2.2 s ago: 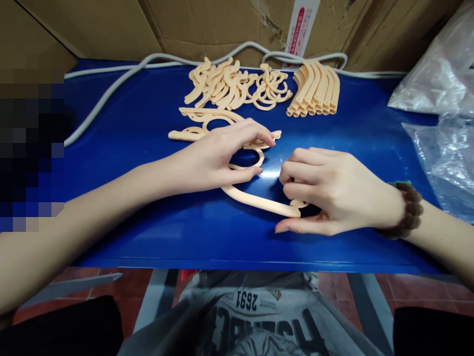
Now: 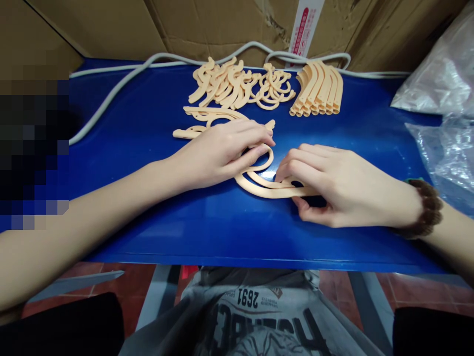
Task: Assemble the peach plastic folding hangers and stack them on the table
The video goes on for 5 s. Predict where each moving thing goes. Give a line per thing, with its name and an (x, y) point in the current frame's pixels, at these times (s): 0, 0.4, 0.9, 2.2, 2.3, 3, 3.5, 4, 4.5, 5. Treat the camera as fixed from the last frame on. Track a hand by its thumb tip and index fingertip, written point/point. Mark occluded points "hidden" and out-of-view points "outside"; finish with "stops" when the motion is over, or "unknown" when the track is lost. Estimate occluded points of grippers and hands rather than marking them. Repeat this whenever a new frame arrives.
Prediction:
peach folding hanger: (257, 179) (259, 172) (267, 166) (274, 168) (272, 168) (274, 150) (273, 150) (272, 151) (209, 115) (207, 125)
left hand: (263, 150)/(273, 153) (246, 141)/(270, 143) (249, 144)/(270, 144) (253, 179)/(289, 137) (258, 183)/(288, 139) (270, 183)/(288, 121) (273, 192)/(283, 118) (274, 188)/(284, 121) (200, 141)/(215, 93) (188, 145)/(208, 103)
right hand: (297, 194)/(285, 189) (302, 183)/(288, 184) (301, 154)/(291, 155) (276, 198)/(277, 154) (276, 198)/(271, 155) (290, 143)/(309, 157) (292, 144)/(303, 158) (288, 146)/(303, 159) (296, 141)/(290, 150) (287, 159)/(286, 160)

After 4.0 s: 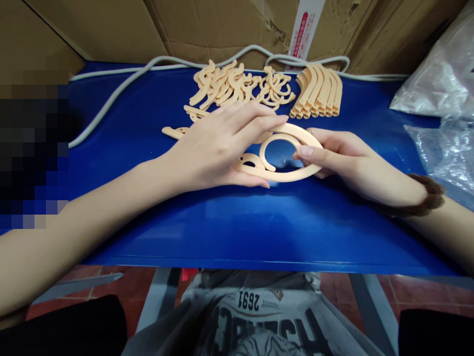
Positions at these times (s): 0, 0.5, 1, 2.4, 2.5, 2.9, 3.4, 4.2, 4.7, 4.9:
peach folding hanger: (273, 153) (209, 116) (206, 126) (203, 125) (203, 126) (204, 122) (207, 113) stops
peach folding hanger: (190, 126) (190, 126) (190, 126) (190, 126) (202, 133) (204, 130) (207, 121) stops
left hand: (274, 189)/(284, 123) (201, 142)/(215, 95) (189, 147)/(208, 105) (181, 142)/(187, 86) (182, 139)/(190, 91) (181, 136)/(187, 98) (184, 131)/(186, 93) stops
right hand: (288, 148)/(303, 161) (296, 143)/(290, 152) (288, 160)/(286, 162) stops

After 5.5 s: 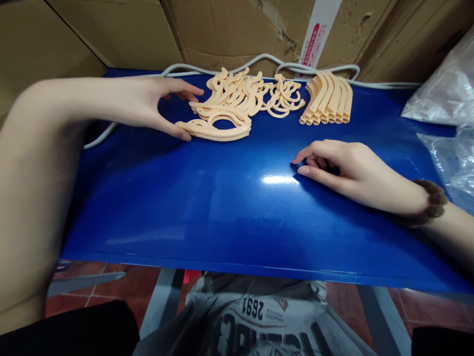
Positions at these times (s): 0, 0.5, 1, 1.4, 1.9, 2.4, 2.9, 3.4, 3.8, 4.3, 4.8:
peach plastic hanger hook: hidden hidden hidden hidden (270, 97) (267, 93) (279, 84) (302, 106) (279, 128) (279, 131) (280, 134)
left hand: (192, 138)/(197, 94) (253, 131)/(258, 110) (271, 177)/(285, 162) (271, 177)/(284, 160) (272, 177)/(285, 161) (272, 176)/(285, 160) (272, 176)/(285, 160) (306, 135)/(300, 156) (299, 138)/(289, 158) (288, 140)/(287, 162) (288, 144)/(286, 165)
right hand: (299, 171)/(294, 167) (300, 167)/(296, 164) (306, 141)/(302, 141) (283, 91)/(285, 94) (267, 98)/(274, 105) (268, 97)/(277, 98) (275, 67)/(280, 80) (298, 113)/(335, 124) (292, 154)/(298, 162) (359, 98)/(358, 89) (348, 106)/(354, 92)

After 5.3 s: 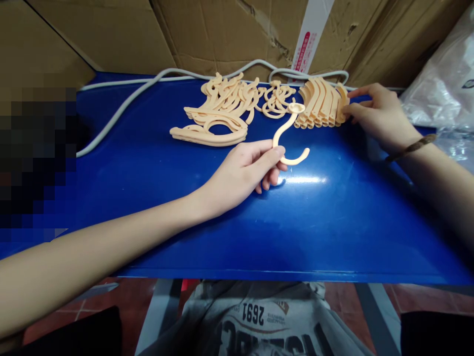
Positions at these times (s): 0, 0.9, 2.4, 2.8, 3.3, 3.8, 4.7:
peach plastic hanger hook: (276, 139) (275, 138) (274, 138) (275, 139) (274, 139) (275, 139) (326, 109)
peach plastic hanger arm: (343, 102) (309, 151) (300, 187) stops
left hand: (285, 148)/(284, 170) (287, 145)/(284, 168) (286, 147)/(283, 168) (287, 147)/(284, 169) (286, 147)/(283, 168) (286, 147)/(283, 170) (273, 161)/(278, 160)
right hand: (341, 112)/(342, 100) (321, 159)/(310, 138) (295, 95)/(306, 89) (298, 98)/(308, 87) (301, 98)/(310, 84) (316, 68)/(322, 65) (299, 143)/(313, 160)

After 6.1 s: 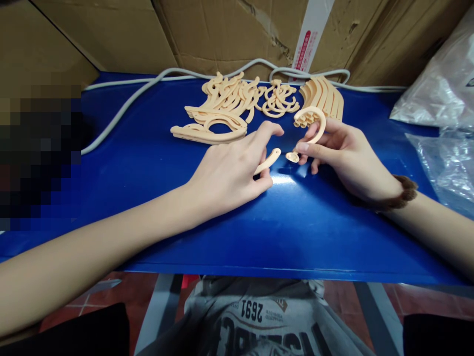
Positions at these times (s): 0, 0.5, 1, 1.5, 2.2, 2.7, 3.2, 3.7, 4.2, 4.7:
peach plastic hanger arm: (250, 171) (246, 163) (248, 162) (252, 156) (263, 165) (258, 169) (257, 168) (255, 168) (253, 168) (250, 167)
left hand: (259, 170)/(278, 137) (264, 168)/(277, 158) (270, 164)/(267, 170) (272, 161)/(275, 165) (279, 172)/(288, 169) (272, 176)/(281, 170) (275, 171)/(279, 166) (276, 172)/(277, 165) (279, 174)/(271, 165) (279, 172)/(267, 168)
right hand: (290, 151)/(305, 142) (292, 147)/(305, 130) (293, 155)/(314, 138) (301, 146)/(316, 136) (306, 151)/(313, 137) (300, 157)/(299, 121) (297, 157)/(299, 118) (297, 158)/(300, 121) (291, 164)/(307, 117) (296, 153)/(298, 109)

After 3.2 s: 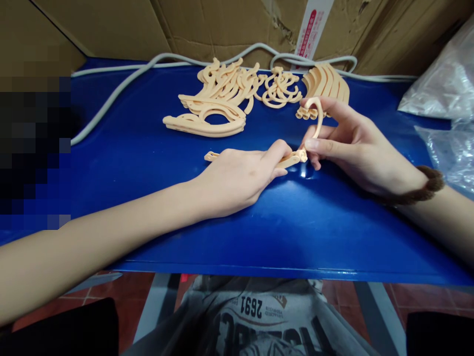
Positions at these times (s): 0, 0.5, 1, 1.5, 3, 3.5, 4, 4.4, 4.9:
peach plastic hanger hook: (320, 119) (321, 118) (329, 113) (328, 115) (325, 122) (324, 123) (326, 123) (323, 124) (279, 107)
peach plastic hanger arm: (257, 162) (255, 162) (252, 162) (249, 161) (248, 159) (247, 160) (246, 161) (251, 186) (240, 175)
left hand: (276, 166)/(280, 160) (277, 166)/(278, 159) (280, 168)/(271, 159) (280, 166)/(267, 162) (277, 165)/(261, 168) (271, 164)/(265, 168) (274, 166)/(264, 167) (286, 168)/(285, 176) (268, 143)/(270, 145)
right hand: (301, 149)/(303, 107) (301, 150)/(304, 110) (294, 157)/(313, 104) (300, 145)/(302, 95) (297, 148)/(298, 102) (296, 152)/(299, 104) (293, 154)/(303, 111) (293, 156)/(299, 116) (359, 114)/(366, 69)

